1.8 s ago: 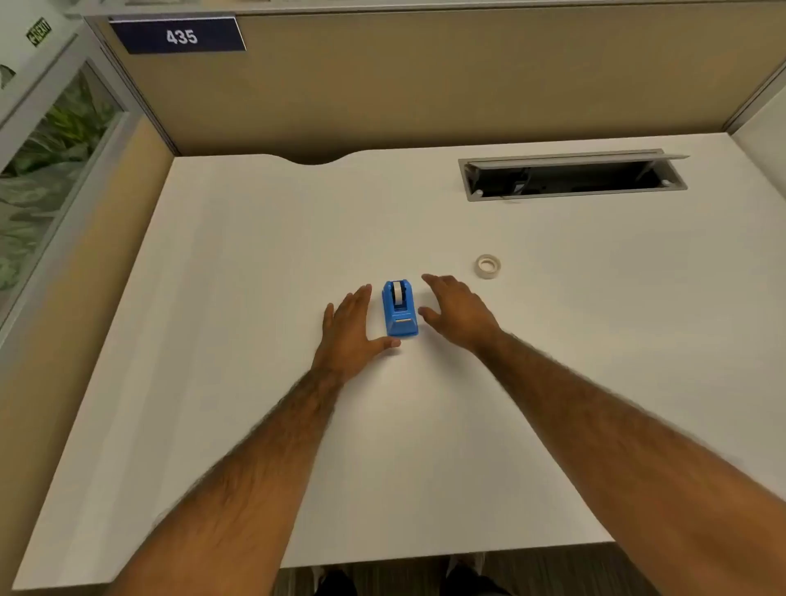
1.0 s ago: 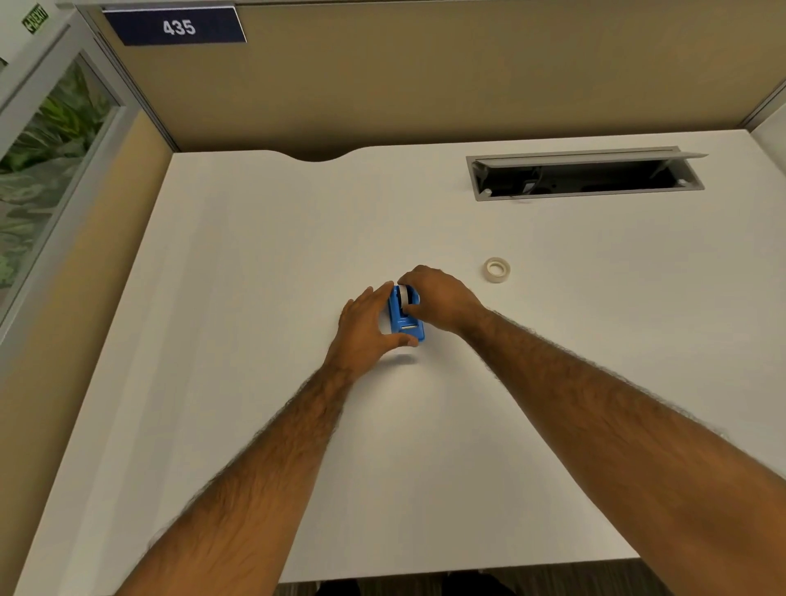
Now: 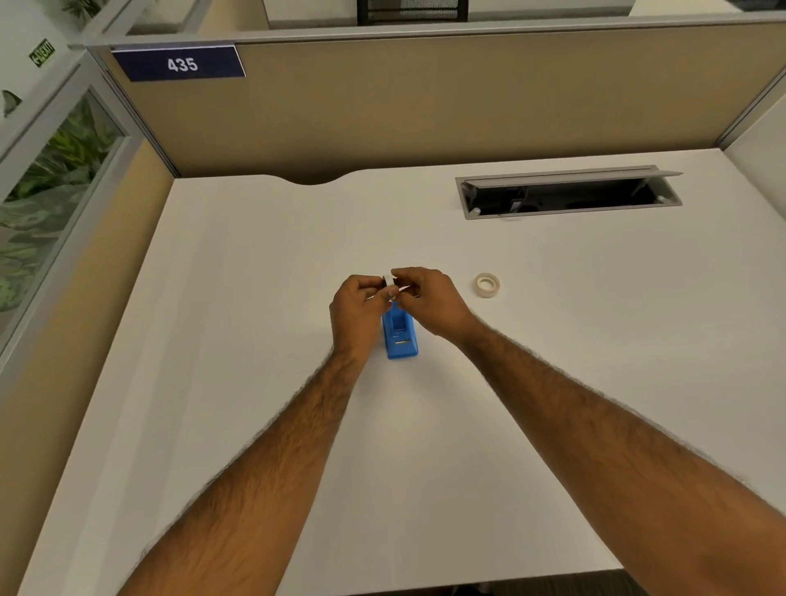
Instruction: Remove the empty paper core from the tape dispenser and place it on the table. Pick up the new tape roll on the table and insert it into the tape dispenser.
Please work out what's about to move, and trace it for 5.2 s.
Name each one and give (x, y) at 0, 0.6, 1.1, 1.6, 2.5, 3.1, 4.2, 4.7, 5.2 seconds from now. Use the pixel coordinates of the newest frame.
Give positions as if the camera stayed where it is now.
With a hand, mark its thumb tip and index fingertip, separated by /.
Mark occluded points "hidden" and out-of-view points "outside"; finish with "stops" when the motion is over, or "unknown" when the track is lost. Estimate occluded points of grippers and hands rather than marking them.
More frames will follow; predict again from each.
empty paper tape core: (389, 283) (383, 277) (390, 247) stops
new tape roll: (486, 285) (486, 285) (486, 285) (486, 285) (486, 285) hidden (417, 284) (411, 291) (412, 290)
small black spindle: (383, 284) (394, 275) (402, 292) (400, 295) (392, 286) (383, 289) (398, 278) (395, 284) (399, 290)
left hand: (394, 288)/(382, 284) (385, 279)/(378, 272) (396, 253)/(388, 236) (397, 257)/(388, 233) (386, 280)/(393, 286) (376, 291)/(377, 285) (392, 278)/(392, 277) (389, 285)/(389, 283) (393, 290)/(393, 288)
right hand: (400, 294)/(395, 272) (395, 283)/(398, 273) (405, 295)/(405, 288) (403, 296)/(404, 290) (395, 291)/(393, 280) (472, 282)/(483, 263) (411, 291)/(410, 264) (407, 298)/(404, 272) (408, 297)/(411, 268)

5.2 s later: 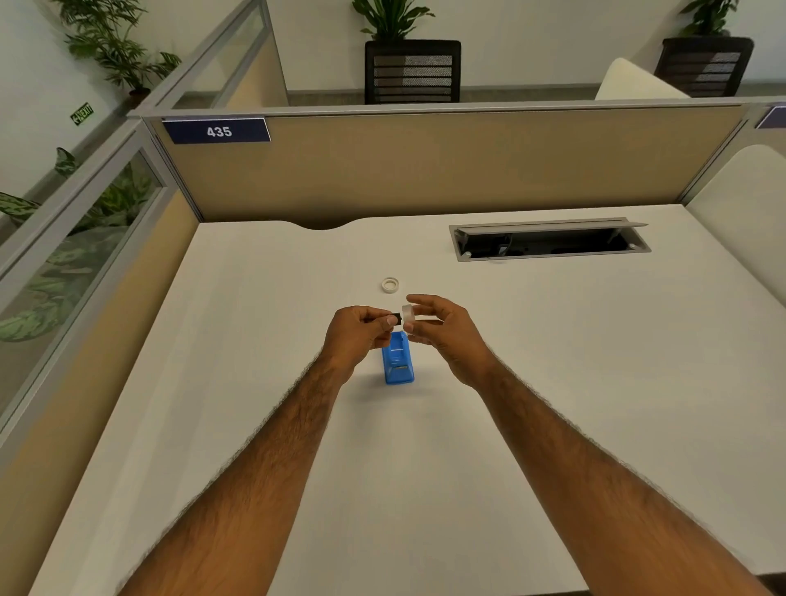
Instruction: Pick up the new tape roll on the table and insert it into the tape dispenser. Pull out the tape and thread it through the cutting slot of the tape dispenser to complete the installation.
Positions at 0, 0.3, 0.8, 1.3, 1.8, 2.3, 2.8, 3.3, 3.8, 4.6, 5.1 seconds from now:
new tape roll: (408, 318) (406, 321) (401, 324) (400, 327) (400, 331) (397, 339) stops
small black spindle: (397, 318) (397, 320) (396, 324) (395, 327) (395, 331) (393, 339) (391, 341) hidden hidden hidden hidden
left hand: (391, 318)/(391, 317) (393, 319)/(392, 317) (395, 324)/(395, 321) (396, 329)/(396, 326) (384, 337)/(384, 329) (382, 362)/(371, 334) (384, 374)/(370, 341) (387, 367)/(377, 333) (396, 352)/(387, 327) stops
right hand: (404, 324)/(407, 300) (403, 332)/(404, 304) (399, 337)/(399, 308) (399, 343)/(397, 313) (400, 347)/(398, 321) (398, 351)/(396, 327) (397, 352)/(396, 327) (400, 356)/(397, 328) (399, 340)/(399, 330) (395, 328)/(399, 331) (399, 335)/(399, 333)

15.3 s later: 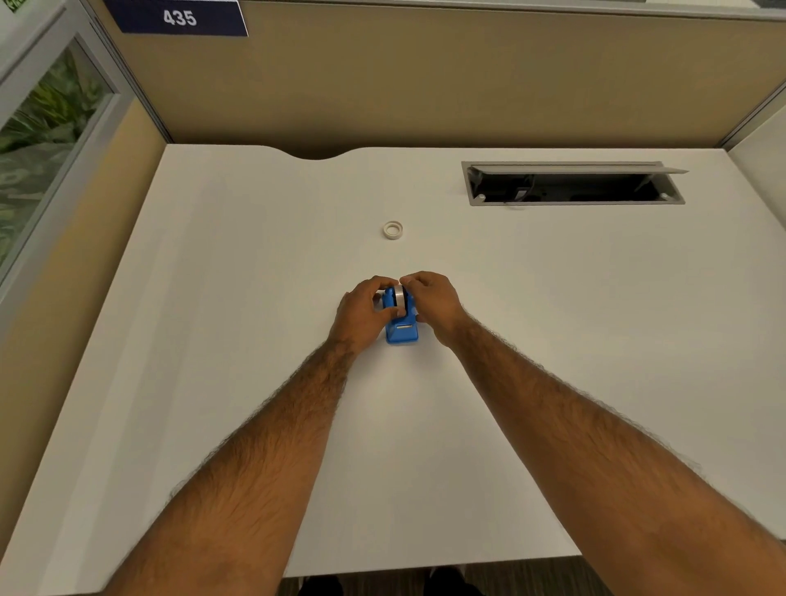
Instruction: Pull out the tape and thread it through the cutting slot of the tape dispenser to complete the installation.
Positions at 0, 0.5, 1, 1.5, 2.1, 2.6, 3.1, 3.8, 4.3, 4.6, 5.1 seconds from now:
right hand: (411, 282)/(402, 288) (401, 288)/(403, 285) (397, 296)/(403, 285) (400, 310)/(404, 286) (413, 287)/(409, 289) (408, 303)/(408, 300) (398, 308)/(404, 302) (407, 296)/(405, 292) (401, 281)/(399, 270) (400, 305)/(398, 285) (412, 295)/(405, 298)

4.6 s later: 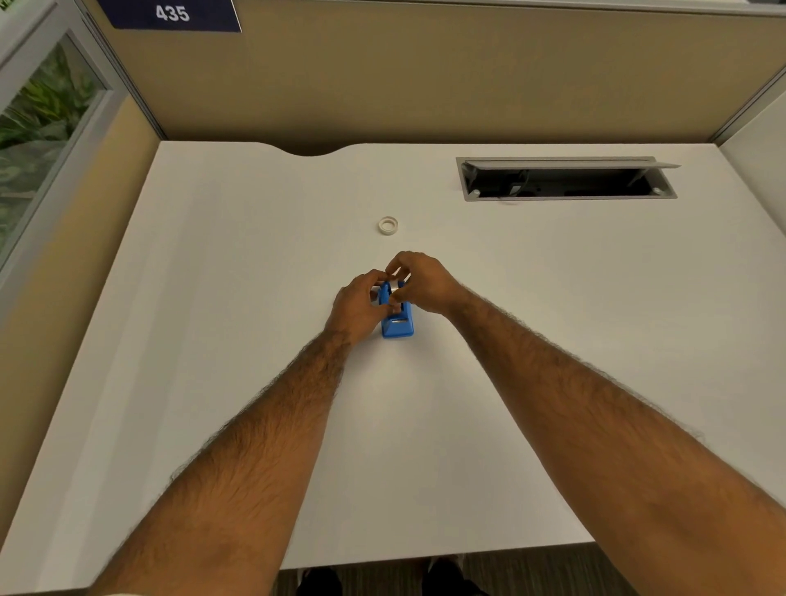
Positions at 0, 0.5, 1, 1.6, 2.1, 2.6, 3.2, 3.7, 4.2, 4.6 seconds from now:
left hand: (400, 309)/(389, 283) (391, 308)/(390, 282) (388, 282)/(388, 281) (387, 281)/(388, 280) (392, 330)/(386, 281) stops
right hand: (395, 300)/(393, 280) (407, 290)/(400, 292) (416, 306)/(414, 312) (398, 300)/(392, 305) (401, 304)/(396, 304) (401, 310)/(394, 310) (403, 323)/(395, 322) (404, 330)/(396, 328) (402, 334)/(394, 332) (399, 328)/(393, 333)

